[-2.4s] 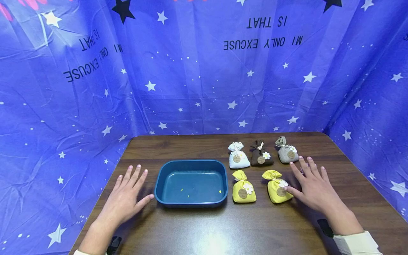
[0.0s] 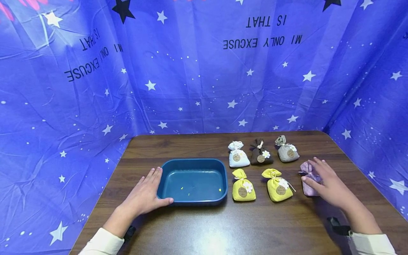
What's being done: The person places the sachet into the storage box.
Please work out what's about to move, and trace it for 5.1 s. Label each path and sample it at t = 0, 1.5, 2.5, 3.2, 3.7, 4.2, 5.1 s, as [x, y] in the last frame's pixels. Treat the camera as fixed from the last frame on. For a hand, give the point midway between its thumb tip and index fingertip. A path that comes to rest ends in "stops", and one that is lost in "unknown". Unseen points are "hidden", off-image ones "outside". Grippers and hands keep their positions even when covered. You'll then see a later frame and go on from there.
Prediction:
pink sachet: [309, 181] [309, 181] [309, 181] [313, 182] [312, 181] [308, 179] [297, 166]
right hand: [308, 170] [326, 176] [318, 180] [317, 182] [318, 181] [315, 178] [305, 166]

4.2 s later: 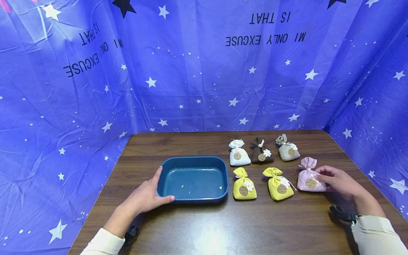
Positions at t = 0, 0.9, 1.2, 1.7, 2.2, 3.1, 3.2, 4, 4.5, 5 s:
pink sachet: [310, 178] [299, 165] [292, 163] [283, 159] [270, 155] [246, 151] [243, 150] [221, 148] [209, 149] [197, 151]
right hand: [316, 177] [306, 165] [298, 163] [288, 159] [276, 154] [252, 149] [249, 149] [226, 145] [214, 146] [201, 148]

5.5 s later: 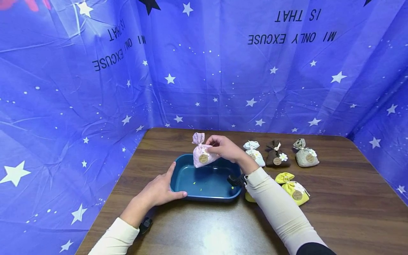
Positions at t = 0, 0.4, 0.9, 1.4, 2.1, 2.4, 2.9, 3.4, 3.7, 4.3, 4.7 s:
pink sachet: [203, 153] [196, 157] [190, 163] [187, 167] [188, 170] stops
right hand: [206, 150] [199, 153] [193, 159] [190, 163] [192, 163] [198, 157] [221, 148] [250, 148] [266, 150] [290, 160] [297, 172]

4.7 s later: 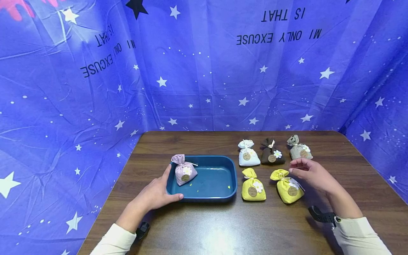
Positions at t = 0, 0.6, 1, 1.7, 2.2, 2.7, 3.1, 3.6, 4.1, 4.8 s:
yellow sachet: [289, 188] [289, 188] [288, 188] [287, 188] [287, 189] [283, 187] [279, 180] [273, 173] [265, 168] [251, 163]
right hand: [291, 168] [291, 180] [289, 183] [288, 184] [288, 185] [286, 182] [283, 175] [277, 169] [271, 164] [258, 160]

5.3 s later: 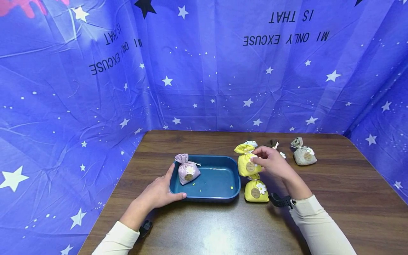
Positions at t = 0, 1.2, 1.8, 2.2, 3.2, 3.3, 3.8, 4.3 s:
yellow sachet: [249, 161] [228, 159] [218, 157] [213, 158] [203, 164] [203, 165] [205, 169] [207, 169]
right hand: [252, 159] [230, 156] [220, 153] [215, 154] [204, 161] [204, 162] [206, 162] [221, 157]

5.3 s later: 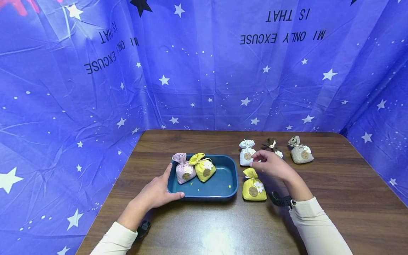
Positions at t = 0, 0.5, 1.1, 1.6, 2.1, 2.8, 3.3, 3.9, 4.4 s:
yellow sachet: [254, 187] [254, 187] [254, 187] [254, 186] [251, 185] [250, 179] [248, 172] [248, 167] [236, 163]
right hand: [252, 162] [256, 172] [257, 183] [255, 185] [255, 185] [254, 177] [253, 171] [251, 165] [240, 161]

